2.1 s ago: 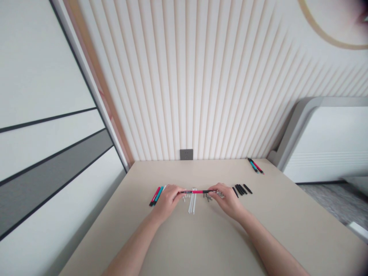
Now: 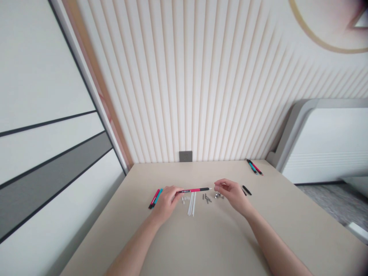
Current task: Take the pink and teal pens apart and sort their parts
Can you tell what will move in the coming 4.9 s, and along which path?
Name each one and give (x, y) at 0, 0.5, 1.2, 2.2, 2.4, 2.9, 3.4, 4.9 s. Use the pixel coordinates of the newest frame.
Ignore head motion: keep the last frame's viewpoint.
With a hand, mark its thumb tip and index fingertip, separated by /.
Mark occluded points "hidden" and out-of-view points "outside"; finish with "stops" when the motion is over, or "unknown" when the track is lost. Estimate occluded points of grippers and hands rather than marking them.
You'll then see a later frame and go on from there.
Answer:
pink pen with black grip: (194, 190) (195, 190) (195, 191) (196, 192) (196, 193) (198, 195) (192, 194) (203, 203)
left hand: (182, 194)/(183, 193) (181, 194)/(183, 192) (182, 194)/(184, 192) (183, 195)/(183, 194) (182, 196)/(183, 194) (185, 198)/(184, 197) (181, 188)/(180, 183) (203, 216)/(194, 186)
right hand: (216, 187)/(215, 185) (212, 191)/(211, 189) (211, 190)/(209, 193) (211, 193)/(209, 192) (212, 193)/(210, 194) (213, 193)/(214, 202) (205, 204)/(208, 211) (204, 197)/(205, 179)

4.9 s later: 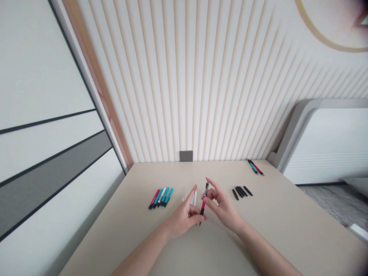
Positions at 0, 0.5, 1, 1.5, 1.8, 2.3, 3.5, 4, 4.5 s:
pink pen with black grip: (204, 204) (203, 203) (204, 202) (203, 204) (203, 205) (202, 193) (253, 166) stops
left hand: (204, 217)/(195, 187) (206, 219)/(194, 187) (205, 219)/(194, 186) (206, 221)/(194, 188) (206, 223)/(196, 188) (194, 200)/(193, 186) (185, 195)/(188, 194) stops
right hand: (206, 198)/(206, 179) (202, 204)/(203, 182) (202, 203)/(205, 181) (201, 205)/(202, 184) (201, 207)/(201, 186) (215, 189)/(217, 186) (255, 171)/(256, 170) (254, 170)/(256, 170) (261, 174)/(260, 175)

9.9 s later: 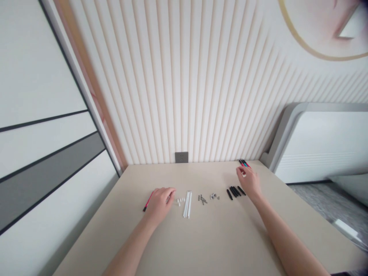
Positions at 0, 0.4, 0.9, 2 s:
teal pen barrel: hidden (163, 200) (166, 196) (183, 206)
left hand: (173, 193)/(176, 193) (150, 185)/(152, 183) (166, 197)/(167, 197) (186, 209)/(189, 206)
right hand: (238, 169)/(237, 170) (208, 183)/(206, 185) (212, 186)/(211, 189) (194, 207)/(190, 202)

